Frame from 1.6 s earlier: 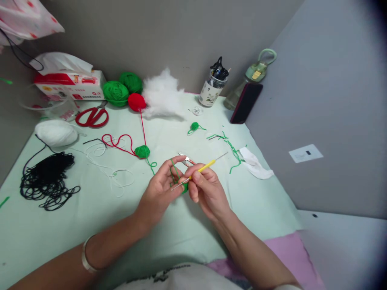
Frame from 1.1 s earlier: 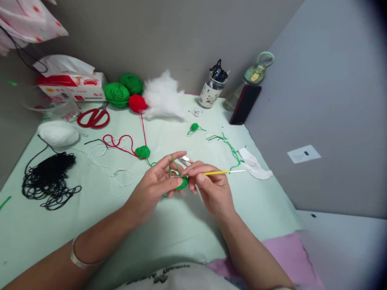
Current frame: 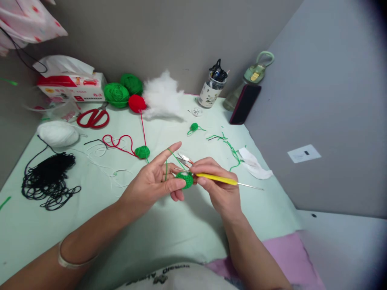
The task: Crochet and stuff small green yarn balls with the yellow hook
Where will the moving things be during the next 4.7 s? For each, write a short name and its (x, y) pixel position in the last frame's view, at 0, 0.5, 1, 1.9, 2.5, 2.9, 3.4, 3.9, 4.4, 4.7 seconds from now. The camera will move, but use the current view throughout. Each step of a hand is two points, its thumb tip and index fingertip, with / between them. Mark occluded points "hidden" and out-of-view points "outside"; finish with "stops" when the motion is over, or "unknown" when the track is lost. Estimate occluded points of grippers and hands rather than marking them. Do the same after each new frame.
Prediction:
yellow crochet hook: (218, 179) (223, 166) (230, 166) (228, 181) (211, 219) (233, 182) (224, 168) (222, 177) (230, 172) (209, 215)
left hand: (190, 179)/(180, 143) (187, 180)/(182, 145) (187, 178)/(185, 148) (186, 173)/(179, 145) (189, 178)/(187, 153) (182, 175)/(186, 152) (184, 174)/(193, 158) (191, 185)/(188, 155) (188, 183)/(187, 160) (189, 176)/(185, 156)
right hand: (197, 177)/(192, 171) (213, 165)/(202, 168) (218, 167)/(206, 173) (206, 178)/(196, 177) (194, 189)/(184, 186) (209, 178)/(203, 175) (213, 169)/(201, 171) (201, 175)/(193, 174) (208, 175)/(197, 179) (192, 185)/(180, 181)

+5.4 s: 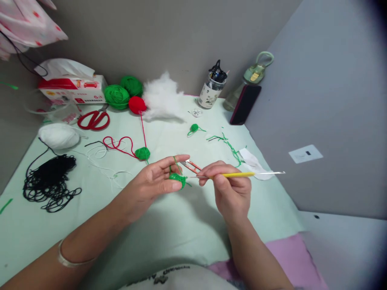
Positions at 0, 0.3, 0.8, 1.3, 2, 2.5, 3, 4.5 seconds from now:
yellow crochet hook: (234, 175) (229, 169) (227, 183) (228, 170) (204, 221) (233, 188) (226, 168) (221, 178)
stuffed green crochet ball: (177, 180) (176, 186) (185, 185) (181, 186) (182, 177) (180, 180) (175, 181) (182, 187)
left hand: (184, 180)/(189, 157) (179, 170)/(195, 164) (193, 191)/(193, 163) (187, 191)/(193, 165) (185, 176)/(184, 155) (187, 184)/(190, 159) (179, 186)/(187, 161) (191, 193)/(191, 160)
right hand: (214, 175)/(206, 176) (216, 170)/(207, 175) (202, 180)/(194, 178) (211, 175)/(200, 179) (191, 189)/(176, 186) (204, 182)/(199, 178) (212, 168)/(204, 171) (200, 179)/(192, 177)

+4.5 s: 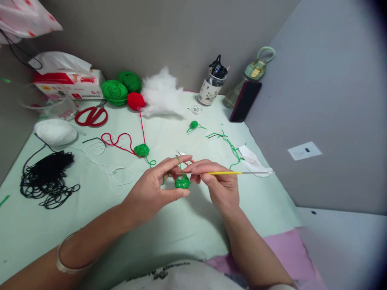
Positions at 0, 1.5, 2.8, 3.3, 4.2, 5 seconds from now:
yellow crochet hook: (222, 173) (216, 164) (215, 165) (216, 201) (236, 189) (233, 172)
stuffed green crochet ball: (182, 183) (178, 186) (174, 185) (172, 178) (184, 179) (183, 175)
left hand: (191, 189)/(191, 156) (186, 192)/(193, 165) (182, 189)/(191, 167) (181, 179)/(185, 160) (187, 184)/(190, 158) (183, 177)/(188, 154)
right hand: (200, 175)/(192, 172) (205, 168)/(196, 176) (200, 171)/(190, 177) (191, 189)/(178, 187) (209, 182)/(198, 177) (217, 170)/(205, 169)

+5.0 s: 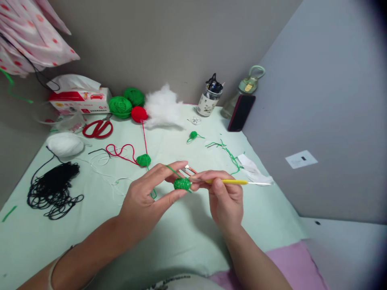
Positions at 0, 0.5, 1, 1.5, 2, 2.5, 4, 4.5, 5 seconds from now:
yellow crochet hook: (229, 182) (233, 210) (209, 236) (228, 190) (227, 175) (219, 182) (225, 180) (216, 195) (230, 198)
stuffed green crochet ball: (183, 185) (184, 185) (187, 190) (180, 187) (175, 189) (181, 185) (179, 192) (177, 192) (179, 189)
left hand: (183, 187)/(187, 165) (186, 186)/(181, 157) (189, 185)/(192, 165) (186, 190)/(188, 160) (179, 178)/(190, 167) (182, 180)/(190, 164) (187, 196)/(191, 168) (185, 195)/(189, 172) (187, 190)/(186, 165)
right hand: (214, 180)/(202, 179) (204, 197)/(196, 191) (188, 203)/(178, 207) (208, 188)/(201, 185) (214, 176)/(204, 179) (206, 184)/(197, 180) (208, 182)/(196, 186) (194, 194)/(184, 196) (204, 194)/(192, 190)

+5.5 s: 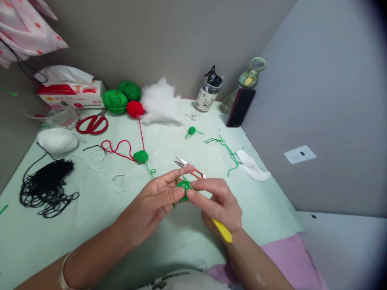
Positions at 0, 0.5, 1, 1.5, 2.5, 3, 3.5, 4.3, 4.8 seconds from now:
yellow crochet hook: (220, 227) (231, 197) (228, 178) (220, 167) (224, 192) (216, 175) (219, 173) (212, 205) (218, 217)
stuffed green crochet ball: (184, 190) (173, 182) (171, 186) (179, 185) (184, 192) (178, 194) (177, 196) (172, 187) (172, 187)
left hand: (188, 185)/(195, 167) (182, 185)/(182, 156) (175, 169)/(192, 170) (178, 178)/(189, 166) (192, 201)/(191, 167) (190, 199)/(190, 169) (188, 204)/(194, 174) (183, 189)/(185, 170) (182, 187)/(183, 164)
right hand: (194, 198)/(190, 193) (204, 190)/(197, 185) (211, 178)/(203, 178) (211, 166)/(203, 171) (197, 185)/(191, 181) (201, 181)/(191, 184) (206, 181)/(196, 190) (191, 196)/(177, 196) (189, 202)/(177, 196)

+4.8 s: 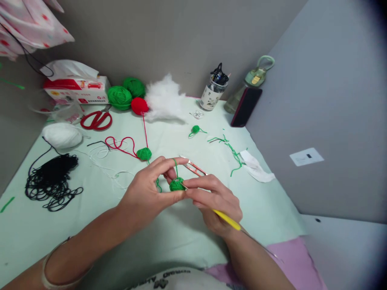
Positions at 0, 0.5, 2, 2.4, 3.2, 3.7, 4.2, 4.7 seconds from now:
yellow crochet hook: (226, 217) (210, 222) (233, 172) (227, 175) (222, 183) (222, 185) (222, 173) (226, 179)
stuffed green crochet ball: (177, 185) (185, 181) (176, 180) (187, 183) (185, 189) (182, 189) (181, 191) (179, 191)
left hand: (188, 186)/(189, 163) (190, 181)/(187, 158) (179, 172)/(193, 167) (185, 179)/(197, 166) (194, 198)/(193, 161) (192, 196)/(186, 154) (197, 197)/(190, 163) (194, 199)/(191, 166)
right hand: (195, 201)/(184, 195) (196, 196)/(183, 189) (220, 169)/(212, 170) (214, 176)/(202, 176) (198, 187)/(193, 180) (199, 184)/(192, 183) (211, 175)/(200, 182) (208, 184)/(198, 189)

